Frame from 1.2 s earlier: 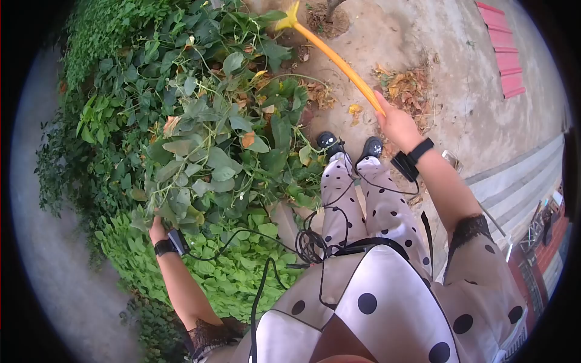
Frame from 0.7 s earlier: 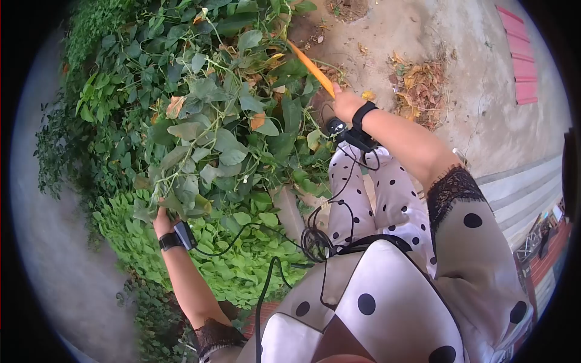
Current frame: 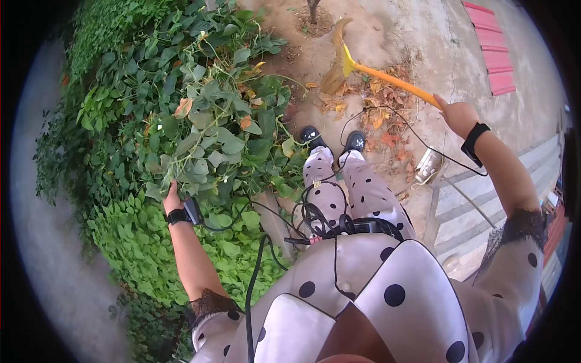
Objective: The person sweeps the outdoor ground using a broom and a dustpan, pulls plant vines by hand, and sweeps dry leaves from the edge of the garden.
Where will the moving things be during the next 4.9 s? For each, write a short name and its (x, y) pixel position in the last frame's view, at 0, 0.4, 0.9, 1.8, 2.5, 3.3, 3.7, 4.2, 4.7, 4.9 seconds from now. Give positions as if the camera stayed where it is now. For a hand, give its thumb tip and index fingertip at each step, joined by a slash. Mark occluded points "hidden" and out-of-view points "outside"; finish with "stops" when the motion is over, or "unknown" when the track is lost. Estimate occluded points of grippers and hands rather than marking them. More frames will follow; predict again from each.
broom with orange handle: (374, 74) (318, 65) (371, 82) (328, 72) (338, 94) (421, 96) (410, 115) (488, 137) (536, 112) (551, 97)
bunch of leafy green vines: (204, 130) (207, 131) (205, 133) (209, 133) (220, 130) (234, 112) (253, 98) (229, 89) (230, 44) (264, 30)
pile of dry leaves: (383, 104) (399, 94) (398, 104) (395, 92) (395, 92) (410, 118) (409, 103) (410, 95) stops
left hand: (173, 179)/(173, 181) (166, 181)/(169, 184) (174, 178)/(172, 178) (180, 172)/(176, 172) (191, 164)/(189, 164) (198, 134)/(201, 148) (211, 116)/(208, 129) (178, 106)/(181, 122) (187, 92)/(182, 91) (219, 47)/(220, 62)
right hand: (448, 113)/(438, 94) (370, 115)/(367, 97) (426, 114)/(424, 104) (374, 96)/(385, 106) (391, 133)/(391, 132) (460, 179)/(463, 158) (447, 172)/(448, 155) (487, 227)/(485, 216) (527, 183)/(518, 187) (548, 154)/(542, 158)

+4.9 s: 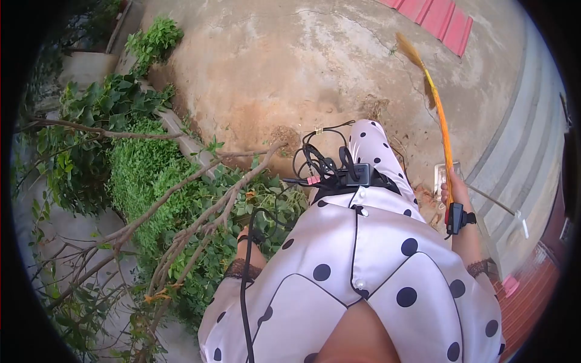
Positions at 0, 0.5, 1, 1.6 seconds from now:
broom with orange handle: (438, 103) outside outside (193, 48)
bunch of leafy green vines: (259, 207) (270, 217) stops
left hand: (245, 228)/(250, 233) (292, 165)/(308, 163) (319, 141)/(320, 154) (375, 92)/(384, 100)
right hand: (453, 167)/(448, 175) (451, 26)/(455, 32) outside (212, 27)/(213, 27)

